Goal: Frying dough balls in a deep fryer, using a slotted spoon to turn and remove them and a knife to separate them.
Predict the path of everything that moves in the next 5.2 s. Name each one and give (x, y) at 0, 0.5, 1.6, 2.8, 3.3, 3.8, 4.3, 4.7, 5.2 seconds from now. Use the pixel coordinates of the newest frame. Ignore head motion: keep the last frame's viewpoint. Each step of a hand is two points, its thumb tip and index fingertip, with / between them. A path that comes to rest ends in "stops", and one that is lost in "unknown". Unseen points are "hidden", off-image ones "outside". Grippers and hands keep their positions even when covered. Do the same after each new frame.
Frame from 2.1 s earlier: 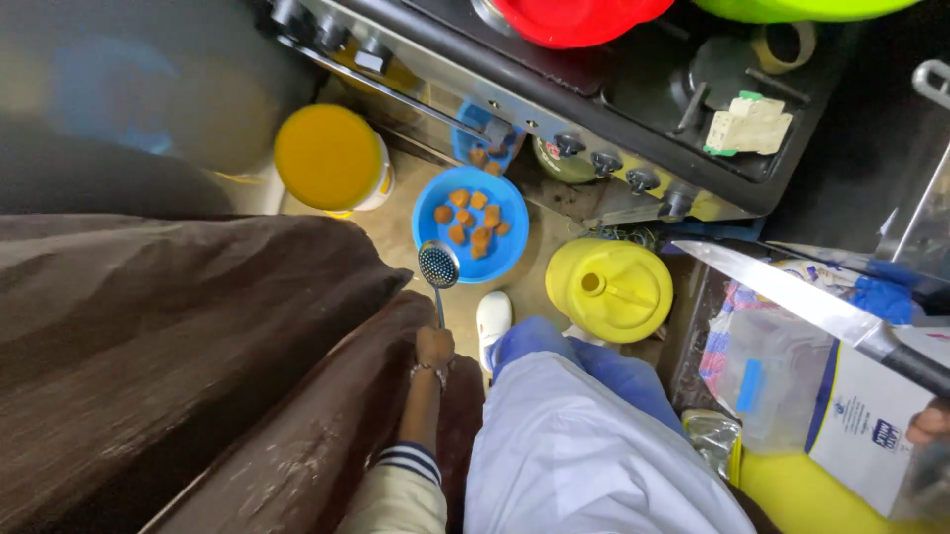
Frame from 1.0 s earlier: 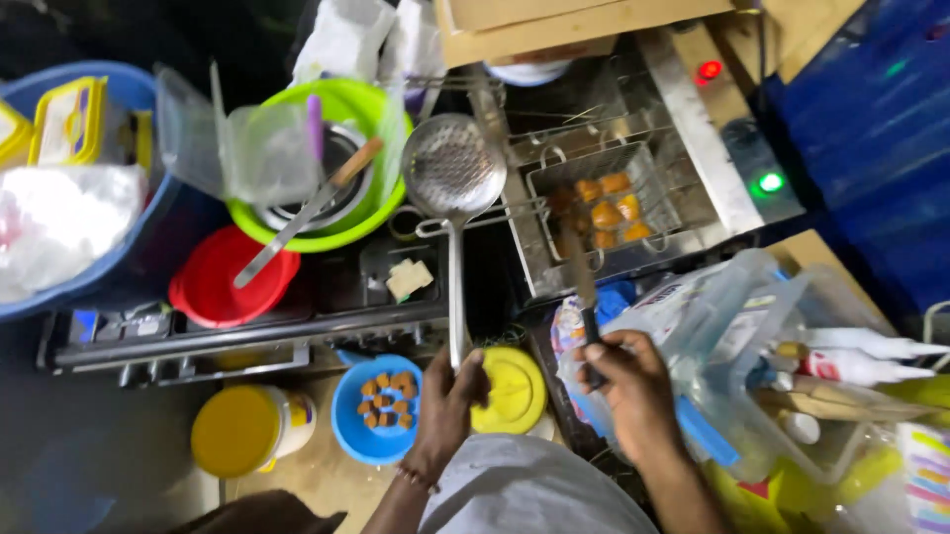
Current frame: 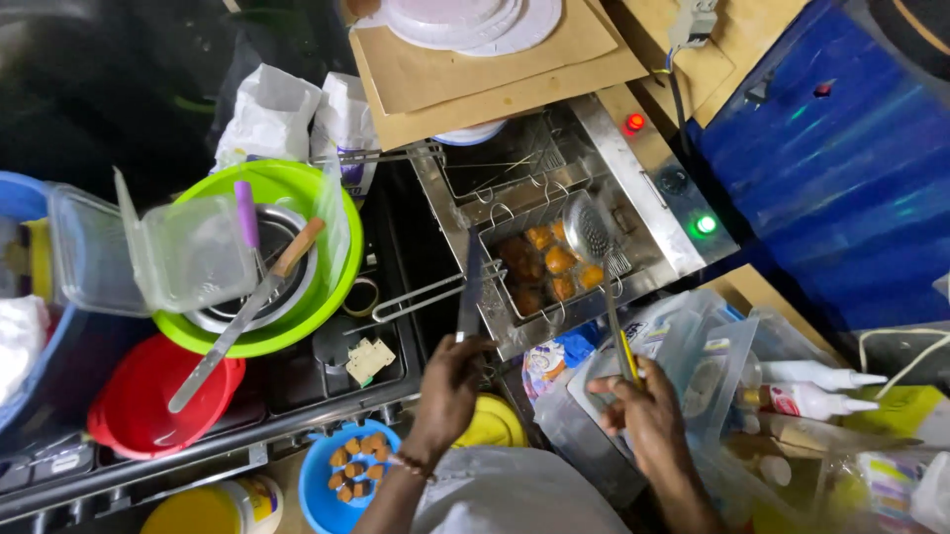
metal slotted spoon: (603, 270) (581, 272) (570, 271) (595, 266) (600, 265) (601, 265) (588, 269) (592, 272) (554, 271)
black-handled kitchen knife: (469, 304) (437, 278) (409, 269) (410, 276) (419, 281) (423, 288) stops
left hand: (478, 366)/(502, 346) (439, 343)/(462, 328) (410, 336)/(434, 315) (415, 352)/(436, 325) (414, 349)/(441, 332) (416, 353)/(442, 337) (414, 358)/(440, 338) stops
right hand: (611, 375)/(619, 355) (591, 349)/(601, 318) (582, 343)/(594, 315) (601, 345)/(612, 315) (606, 340)/(618, 316) (607, 351)/(621, 320) (591, 345)/(602, 322) (596, 350)/(608, 324) (584, 347)/(589, 324)

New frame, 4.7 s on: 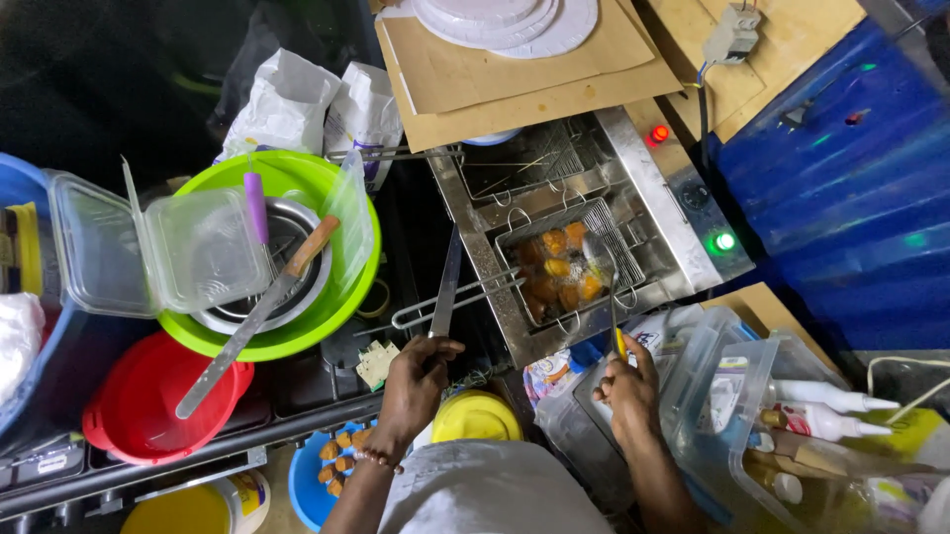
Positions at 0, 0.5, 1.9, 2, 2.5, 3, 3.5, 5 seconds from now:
metal slotted spoon: (610, 282) (576, 281) (576, 304) (575, 298) (562, 305) (547, 307) (544, 303) (570, 282)
black-handled kitchen knife: (447, 297) (446, 298) (459, 301) (463, 293) (482, 297) (477, 301) (473, 301) (557, 314)
scoop of fried dough balls: hidden hidden hidden hidden (547, 267) (541, 258) (542, 250) (575, 236)
left hand: (434, 372)/(462, 350) (436, 373)/(462, 350) (446, 371)/(473, 350) (450, 369)/(478, 349) (468, 362)/(494, 349) (465, 367)/(491, 353) (459, 374)/(487, 358) (586, 363)/(567, 378)
right hand: (613, 360)/(624, 334) (605, 359)/(608, 336) (626, 308)/(622, 314) (617, 311)/(618, 328) (596, 322)/(582, 340) (557, 334)/(549, 347) (558, 350)/(549, 369) (545, 384)/(547, 380)

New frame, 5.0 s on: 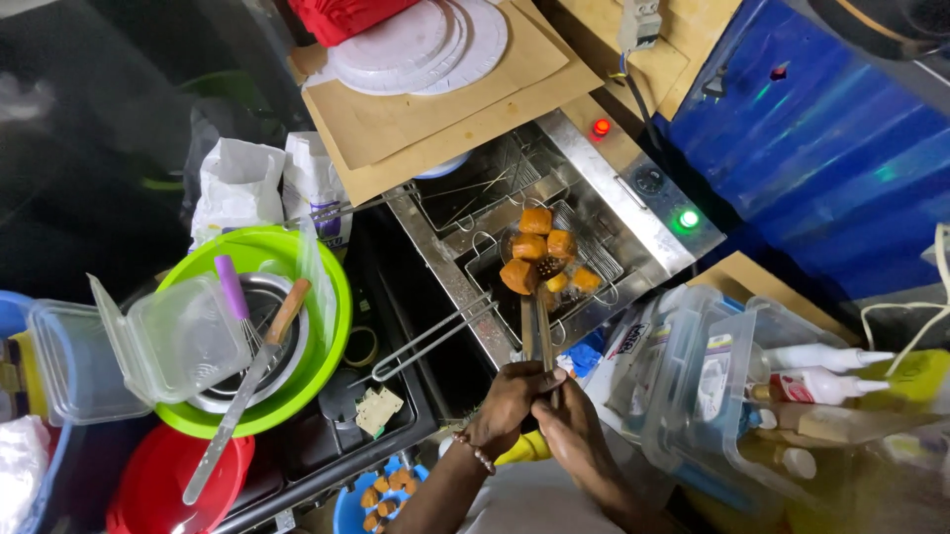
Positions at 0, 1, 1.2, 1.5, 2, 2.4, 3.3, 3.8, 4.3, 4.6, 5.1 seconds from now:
metal slotted spoon: (540, 294) (537, 311) (532, 315) (521, 308) (522, 311) (537, 297) (576, 304) (565, 305) (548, 322) stops
black-handled kitchen knife: (528, 329) (518, 350) (514, 354) (503, 345) (505, 346) (522, 330) (534, 372) (459, 446) (415, 499) (414, 501) outside
scoop of fried dough balls: (536, 248) (542, 266) (541, 271) (528, 262) (527, 263) (540, 248) (566, 249) (553, 251) (531, 269) (527, 262) (534, 266)
left hand: (566, 373)/(551, 392) (552, 398)/(541, 416) (545, 403)/(539, 417) (537, 400)/(506, 421) (539, 394)/(533, 416) (559, 381)/(548, 403) (560, 423)/(571, 421) (465, 519)/(449, 451) outside/(412, 531) outside outside
right hand: (535, 401)/(537, 396) (652, 179)/(670, 176) (647, 178)/(664, 185) (660, 185)/(647, 179) (617, 201)/(625, 190) (531, 412)/(527, 403) (588, 416)/(587, 412) (579, 397)/(595, 415) (564, 398)/(578, 411) (561, 403)/(574, 417) (561, 388)/(573, 405)

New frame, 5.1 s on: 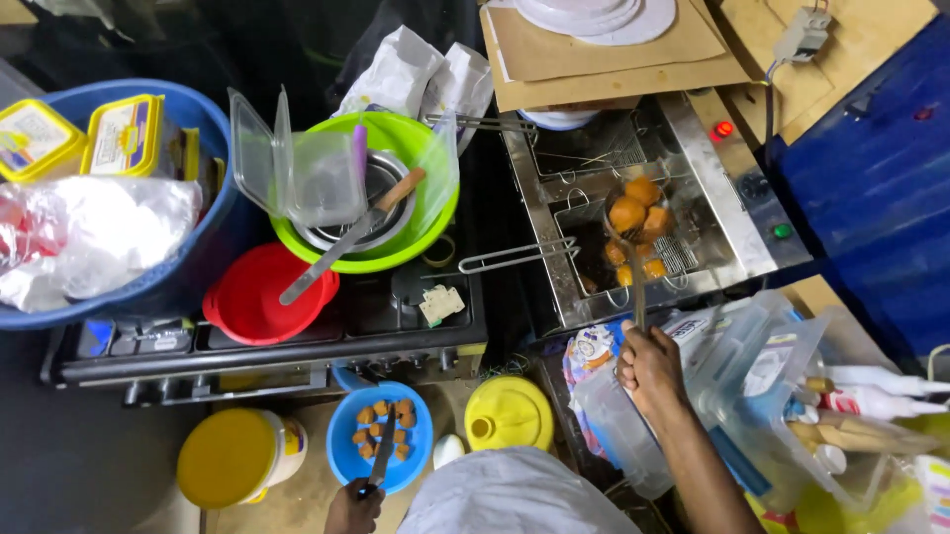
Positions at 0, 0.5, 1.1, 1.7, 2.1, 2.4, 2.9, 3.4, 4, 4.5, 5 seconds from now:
metal slotted spoon: (635, 261) (635, 270) (629, 275) (617, 278) (632, 256) (626, 277) (611, 292) (620, 288) (632, 288) stops
black-handled kitchen knife: (383, 451) (403, 470) (399, 503) (370, 518) (370, 530) outside outside outside outside outside outside
scoop of fried dough balls: (640, 209) (639, 222) (627, 227) (614, 233) (631, 205) (625, 232) (605, 247) (616, 245) (626, 244) stops
left hand: (380, 488)/(382, 491) (412, 510)/(415, 516) outside outside outside outside outside outside outside outside outside
right hand: (624, 325)/(632, 341) (621, 347)/(629, 356) (620, 353)/(633, 362) (617, 351)/(626, 360) (624, 342)/(630, 346) (618, 349)/(627, 356) (609, 364)/(617, 370) (621, 361)/(623, 367) (632, 358)/(641, 367) (643, 356)/(641, 358) (637, 357)/(637, 352)

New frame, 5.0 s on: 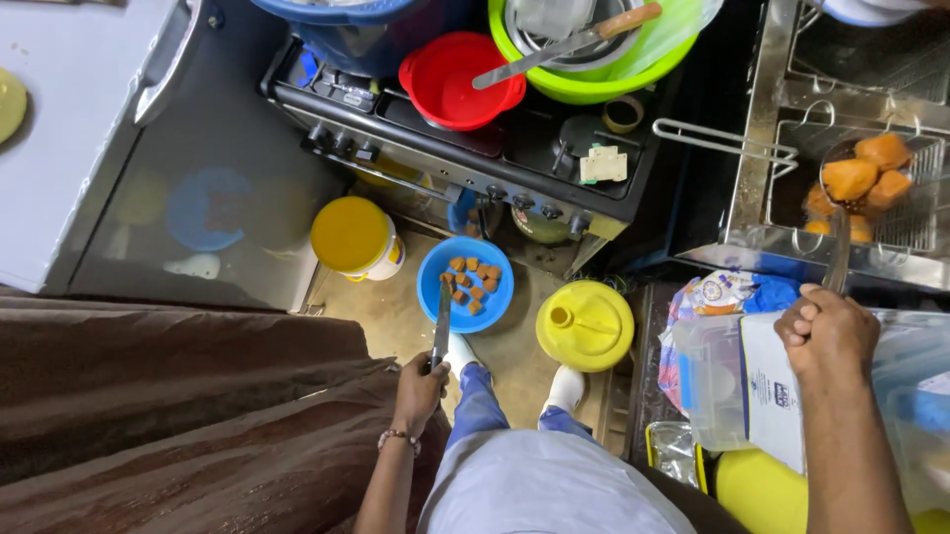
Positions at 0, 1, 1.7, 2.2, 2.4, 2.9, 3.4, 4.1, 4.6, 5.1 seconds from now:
metal slotted spoon: (842, 223) (854, 230) (835, 231) (922, 184) (838, 227) (845, 230) (816, 173) (493, 285) (495, 292) (496, 270)
black-handled kitchen knife: (442, 329) (449, 332) (451, 337) (455, 335) (455, 335) (456, 340) (453, 340) (419, 347) (388, 360) (408, 327)
scoop of fried dough balls: (868, 172) (887, 172) (851, 175) outside (848, 174) (853, 172) (821, 92) (487, 280) (486, 293) (482, 279)
left hand: (445, 364)/(449, 366) (451, 369)/(455, 370) (455, 371)/(456, 377) (458, 373)/(461, 378) (459, 374)/(461, 378) (459, 375)/(462, 378) (456, 374)/(459, 377) (425, 383)/(427, 385) (394, 393)/(398, 387) (414, 358)/(419, 357)
right hand: (800, 298)/(805, 292) (792, 301)/(810, 315) (787, 308)/(792, 304) (828, 287)/(836, 283) (789, 286)/(809, 302) (797, 290)/(809, 297) (828, 332)/(828, 333) (542, 333)/(553, 340) (510, 323)/(517, 325) (541, 308)/(556, 315)

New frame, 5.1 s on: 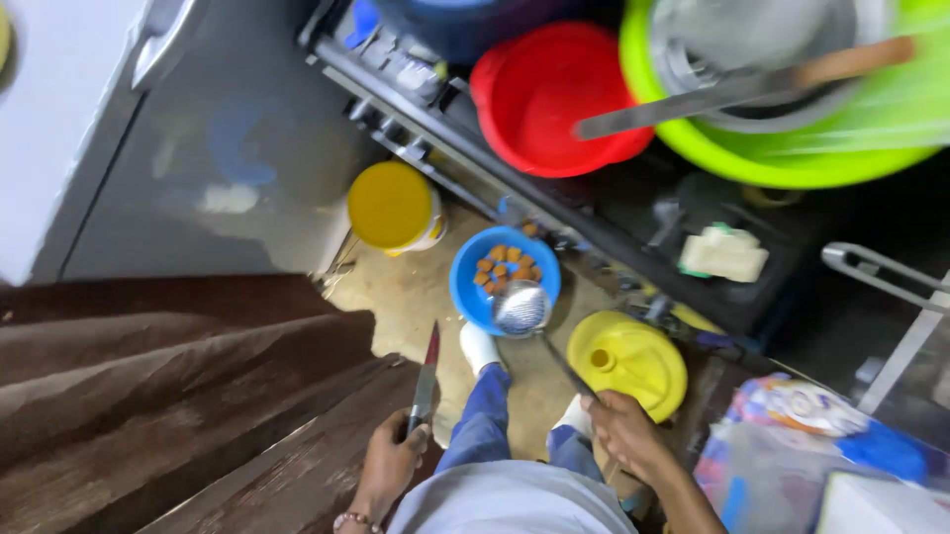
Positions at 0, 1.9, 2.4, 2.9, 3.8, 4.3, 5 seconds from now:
metal slotted spoon: (540, 334) outside outside outside outside outside outside
black-handled kitchen knife: (425, 386) hidden hidden (505, 368) (502, 365) (513, 361) (529, 361)
right hand: (583, 399)/(599, 413) outside outside outside outside outside outside

